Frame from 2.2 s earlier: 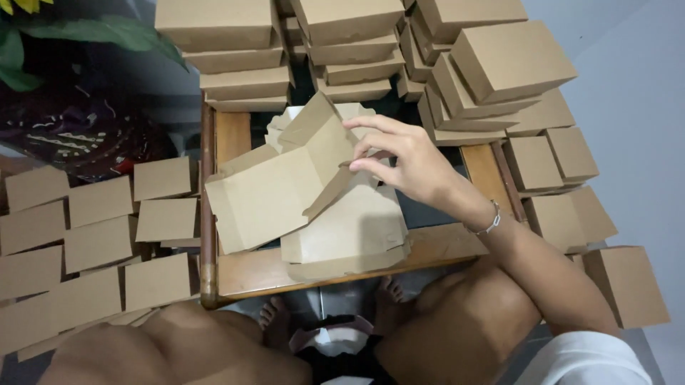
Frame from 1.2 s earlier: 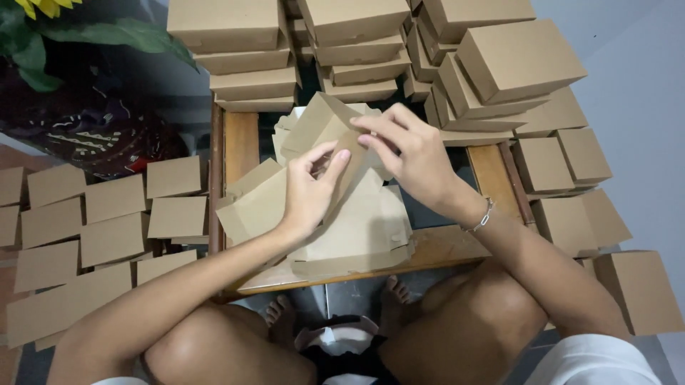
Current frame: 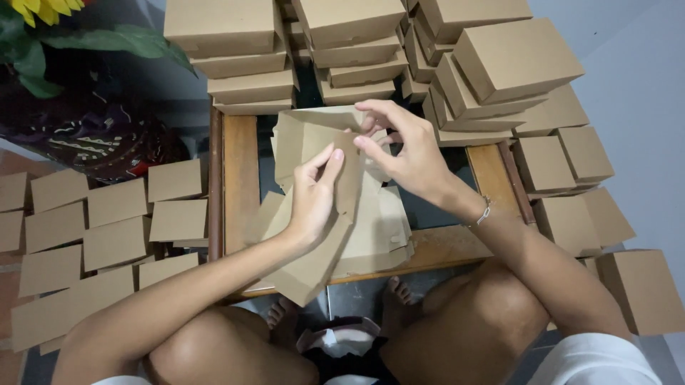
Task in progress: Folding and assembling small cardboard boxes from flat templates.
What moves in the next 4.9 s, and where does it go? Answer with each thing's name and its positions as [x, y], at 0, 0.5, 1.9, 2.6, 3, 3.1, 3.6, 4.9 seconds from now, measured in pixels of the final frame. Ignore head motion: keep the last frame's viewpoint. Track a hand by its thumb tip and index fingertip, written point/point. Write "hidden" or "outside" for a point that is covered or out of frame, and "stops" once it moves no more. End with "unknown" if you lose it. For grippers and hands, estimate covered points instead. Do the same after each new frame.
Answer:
brown cardboard clamshell box template: [312, 198] [340, 201] [301, 121] [328, 130] [334, 138] [334, 138] [342, 144] [344, 147]
left hand: [341, 151]/[341, 136] [330, 143]/[343, 142] [345, 159]/[343, 156] [348, 161]/[350, 145] [348, 161]/[344, 139] [350, 162]/[343, 144] [344, 162]/[339, 142] [344, 168]/[336, 143]
right hand: [357, 137]/[356, 110] [345, 155]/[335, 144] [341, 155]/[350, 142] [348, 151]/[362, 148] [350, 149]/[363, 144] [351, 149]/[363, 143] [352, 145]/[365, 139] [357, 138]/[371, 137]

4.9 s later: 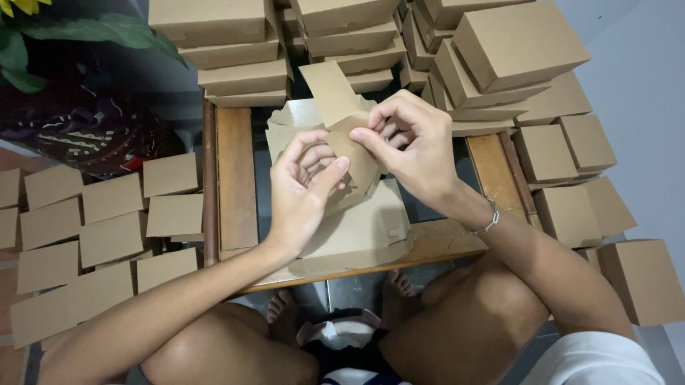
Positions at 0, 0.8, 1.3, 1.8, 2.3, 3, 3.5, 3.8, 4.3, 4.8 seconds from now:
brown cardboard clamshell box template: [342, 139] [346, 149] [342, 156] [334, 172] [334, 189] [331, 185] [332, 188] [332, 188] [334, 187] [347, 171]
left hand: [343, 161]/[335, 135] [341, 155]/[351, 146] [332, 155]/[341, 124] [321, 154]/[334, 129] [332, 164]/[347, 148] [321, 156]/[331, 138] [328, 157]/[342, 142] [329, 158]/[344, 142] [332, 162]/[346, 143] [350, 180]/[362, 166]
right hand: [356, 130]/[371, 129] [361, 119]/[357, 100] [367, 119]/[357, 112] [354, 138]/[352, 129] [348, 149]/[343, 140] [348, 140]/[339, 125] [349, 145]/[342, 130] [352, 141]/[341, 131] [347, 142]/[342, 132] [376, 113]/[356, 121]

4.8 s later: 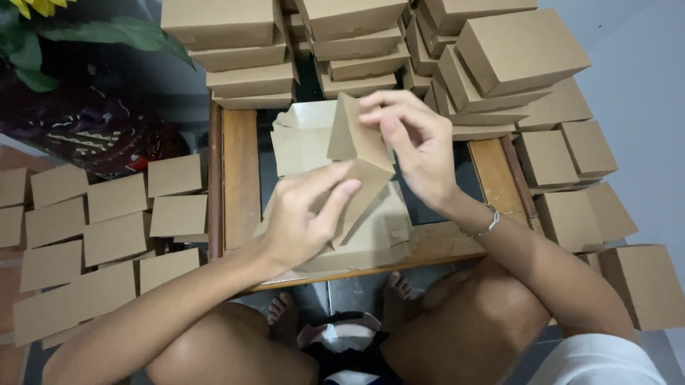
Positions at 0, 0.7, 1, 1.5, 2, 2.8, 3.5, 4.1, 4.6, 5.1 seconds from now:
brown cardboard clamshell box template: [351, 171] [301, 136] [295, 114] [307, 147] [287, 139] [312, 139] [316, 146] [316, 147] [316, 148] [251, 93]
left hand: [354, 180]/[367, 167] [366, 204]/[368, 203] [338, 193]/[340, 193] [351, 182]/[343, 150] [327, 139]/[305, 118] [337, 171]/[326, 115] [336, 165]/[322, 108] [319, 142]/[316, 122] [317, 129]/[321, 128] [305, 142]/[281, 116]
right hand: [381, 114]/[361, 122] [386, 93]/[370, 92] [356, 133]/[361, 103] [348, 140]/[347, 109] [324, 158]/[321, 125] [330, 134]/[323, 106] [347, 125]/[336, 112] [352, 129]/[334, 120] [342, 141]/[329, 136] [340, 141]/[337, 136]

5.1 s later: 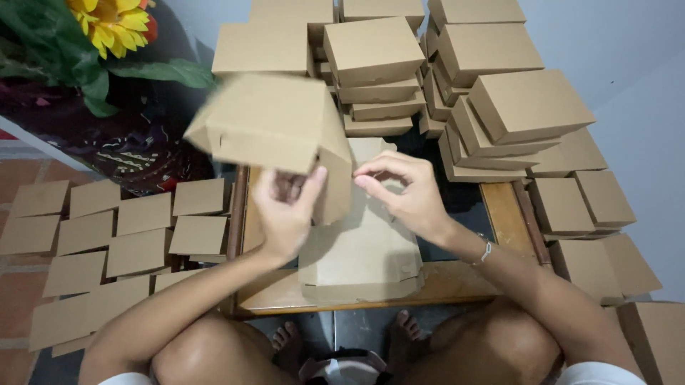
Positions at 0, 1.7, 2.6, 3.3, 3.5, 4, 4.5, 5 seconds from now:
brown cardboard clamshell box template: [284, 134] [292, 160] [321, 164] [319, 164] [322, 170] [316, 164] [329, 176] [333, 181]
left hand: [326, 177]/[307, 154] [338, 192]/[338, 175] [345, 174]/[334, 160] [348, 175]/[337, 166] [346, 174]/[334, 164] [347, 183]/[335, 165] [340, 178]/[339, 157] [341, 180]/[350, 174]
right hand: [358, 178]/[355, 174] [353, 171]/[358, 170] [356, 170]/[364, 168] [359, 166]/[367, 166] [360, 164]/[368, 165] [357, 164]/[365, 164] [362, 159]/[355, 151] [360, 171]/[358, 160]

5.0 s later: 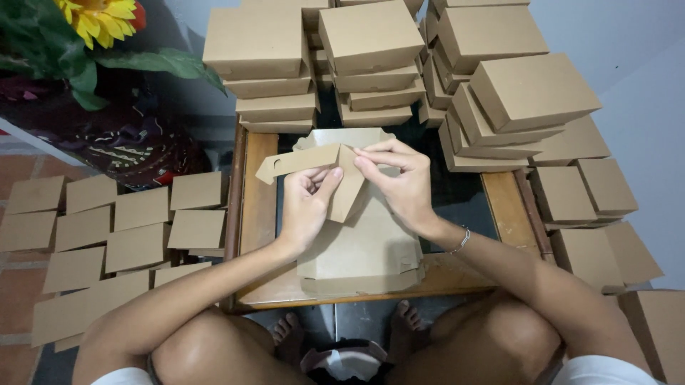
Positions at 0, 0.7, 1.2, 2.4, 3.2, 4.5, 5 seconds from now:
brown cardboard clamshell box template: [330, 171] [334, 175] [332, 172] [365, 166] [338, 171] [304, 153] [306, 156]
left hand: [338, 170]/[346, 163] [345, 174]/[354, 172] [341, 169]/[346, 161] [344, 198]/[361, 188] [324, 198]/[335, 185] [327, 167]/[342, 173] [330, 169]/[344, 178]
right hand: [356, 160]/[354, 148] [350, 162]/[356, 159] [349, 160]/[352, 155] [421, 116]/[382, 116] [386, 144]/[376, 124] [350, 180]/[355, 148] [366, 162]/[363, 144]

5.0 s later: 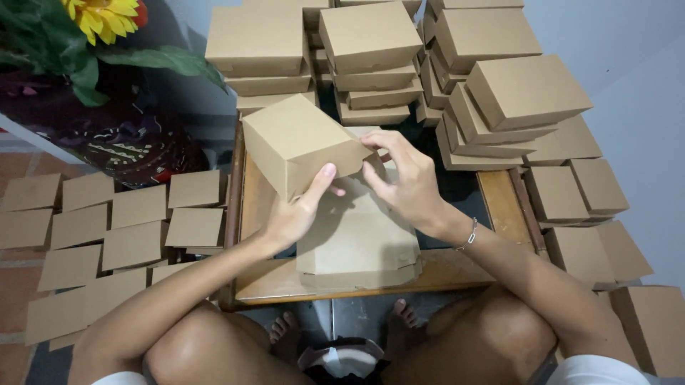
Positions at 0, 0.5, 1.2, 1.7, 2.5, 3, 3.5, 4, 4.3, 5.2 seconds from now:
brown cardboard clamshell box template: [308, 150] [309, 156] [323, 159] [312, 135] [316, 134] [316, 141] [318, 128] [321, 130] [321, 128] [326, 166]
left hand: [331, 162]/[345, 173] [338, 165]/[342, 169] [337, 168]/[339, 170] [274, 157]/[298, 166] [316, 152]/[331, 159] [338, 169]/[336, 142] [344, 170]/[343, 148] [342, 167]/[343, 150] [344, 162]/[345, 147] [332, 151]/[334, 146]
right hand: [367, 157]/[364, 139] [384, 142]/[379, 136] [353, 175]/[355, 137] [336, 200]/[334, 206] [348, 175]/[354, 159] [356, 163]/[358, 145] [357, 162]/[368, 153] [360, 156]/[374, 152] [360, 149]/[375, 144] [352, 158]/[348, 136]

